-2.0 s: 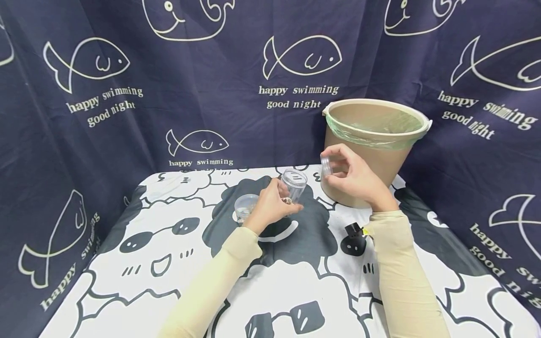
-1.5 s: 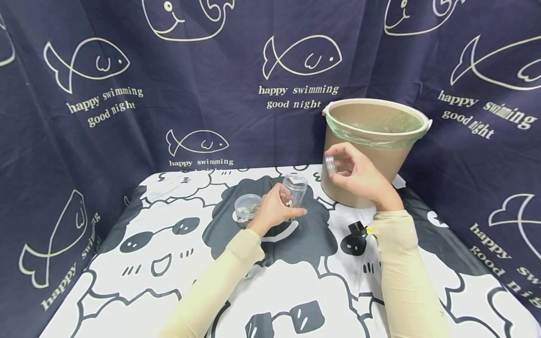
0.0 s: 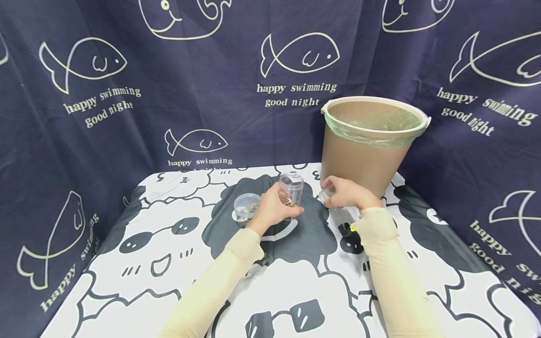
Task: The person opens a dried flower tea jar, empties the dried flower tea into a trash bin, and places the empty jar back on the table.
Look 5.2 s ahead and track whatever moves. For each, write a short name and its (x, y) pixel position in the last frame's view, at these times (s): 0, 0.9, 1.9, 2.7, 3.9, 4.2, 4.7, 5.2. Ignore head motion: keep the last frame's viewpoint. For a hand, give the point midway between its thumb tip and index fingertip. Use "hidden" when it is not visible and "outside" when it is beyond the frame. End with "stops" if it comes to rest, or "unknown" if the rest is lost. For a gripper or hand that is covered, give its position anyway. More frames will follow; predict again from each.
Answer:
tall clear plastic jar: (291, 189) (289, 187) (291, 186) (299, 157) (333, 97) (345, 92) (355, 88) (353, 84)
clear plastic jar lid: (325, 194) (325, 209) (325, 209) hidden hidden hidden hidden hidden
left hand: (300, 203) (299, 199) (301, 197) (308, 173) (334, 117) (342, 111) (347, 105) (346, 98)
right hand: (329, 197) (328, 212) (328, 214) (331, 217) stops

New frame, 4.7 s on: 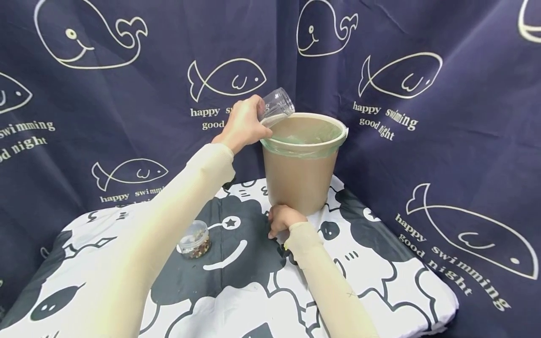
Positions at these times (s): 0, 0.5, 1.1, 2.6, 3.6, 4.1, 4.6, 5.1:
tall clear plastic jar: (274, 107) (273, 103) (268, 102) (265, 101) (265, 115) (269, 117) stops
left hand: (270, 123) (269, 116) (265, 114) (261, 110) (260, 117) (266, 116) (266, 115) (268, 112)
right hand: (275, 232) (275, 232) (276, 233) (283, 210) (303, 183) (302, 189) stops

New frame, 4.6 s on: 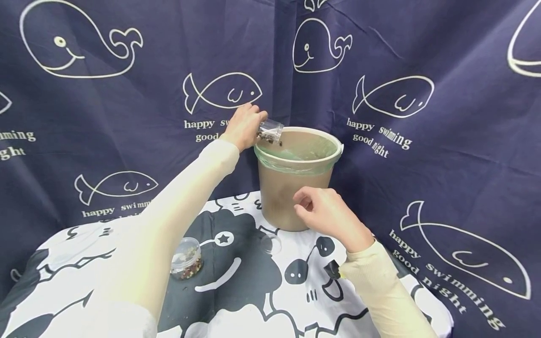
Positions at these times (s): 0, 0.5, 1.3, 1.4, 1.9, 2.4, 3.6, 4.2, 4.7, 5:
tall clear plastic jar: (268, 131) (270, 132) (268, 133) (268, 133) (274, 134) (276, 131) (285, 131) (287, 130) (287, 128) (285, 126)
left hand: (263, 128) (265, 125) (265, 125) (267, 124) (275, 121) (279, 117) (287, 115) (284, 112) (281, 113) (278, 114)
right hand: (302, 205) (303, 206) (305, 202) (305, 202) (307, 204) (312, 171) (294, 137) (297, 138) (299, 137) (300, 132)

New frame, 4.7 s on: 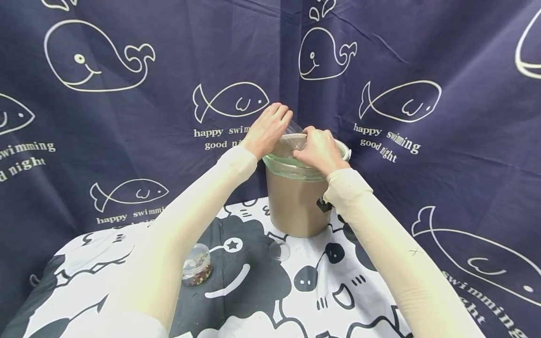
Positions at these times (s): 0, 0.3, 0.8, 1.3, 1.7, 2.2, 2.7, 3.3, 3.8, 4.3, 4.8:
tall clear plastic jar: (293, 134) (292, 132) (285, 127) (278, 124) (270, 124) (260, 138) (247, 151) (237, 180) (235, 199) (237, 214) (245, 222)
left hand: (288, 120) (284, 121) (278, 120) (270, 120) (263, 123) (255, 139) (245, 156) (243, 189) (246, 208) (249, 223) (253, 231)
right hand: (306, 142) (307, 138) (302, 127) (294, 124) (286, 123) (276, 131) (274, 141) (274, 181) (274, 212) (278, 235) (278, 243)

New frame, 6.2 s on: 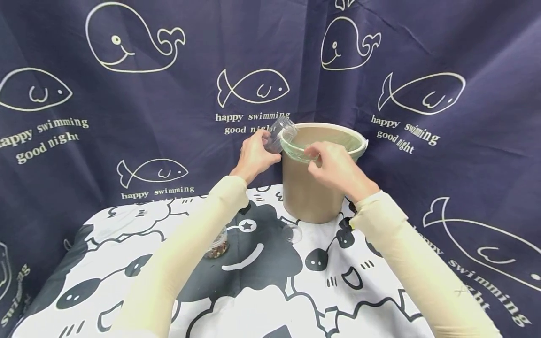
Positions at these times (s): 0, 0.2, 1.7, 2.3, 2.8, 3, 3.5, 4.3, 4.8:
tall clear plastic jar: (280, 135) (285, 133) (307, 120) (312, 118) (312, 118) (311, 116) (303, 116) (291, 126) (282, 134)
left hand: (279, 146) (283, 143) (301, 118) (305, 111) (305, 113) (306, 113) (296, 111) (290, 128) (285, 144)
right hand: (316, 158) (320, 136) (327, 126) (328, 128) (328, 128) (329, 125) (324, 121) (304, 118) (291, 123)

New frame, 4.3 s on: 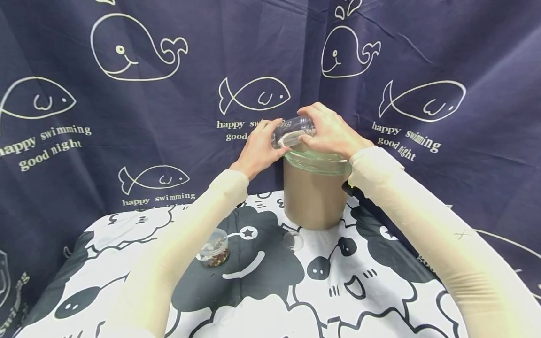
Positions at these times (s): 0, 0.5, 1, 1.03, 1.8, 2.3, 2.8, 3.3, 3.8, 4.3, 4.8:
tall clear plastic jar: (292, 132) (283, 141) (277, 148) (276, 148) (255, 170) (256, 194) (258, 211) (263, 220) (265, 225) stops
left hand: (291, 134) (286, 150) (281, 160) (281, 161) (265, 176) (265, 202) (265, 218) (270, 228) (273, 234) stops
right hand: (305, 125) (292, 130) (283, 134) (283, 133) (295, 147) (293, 182) (292, 201) (293, 217) (293, 228) (292, 232) (291, 237)

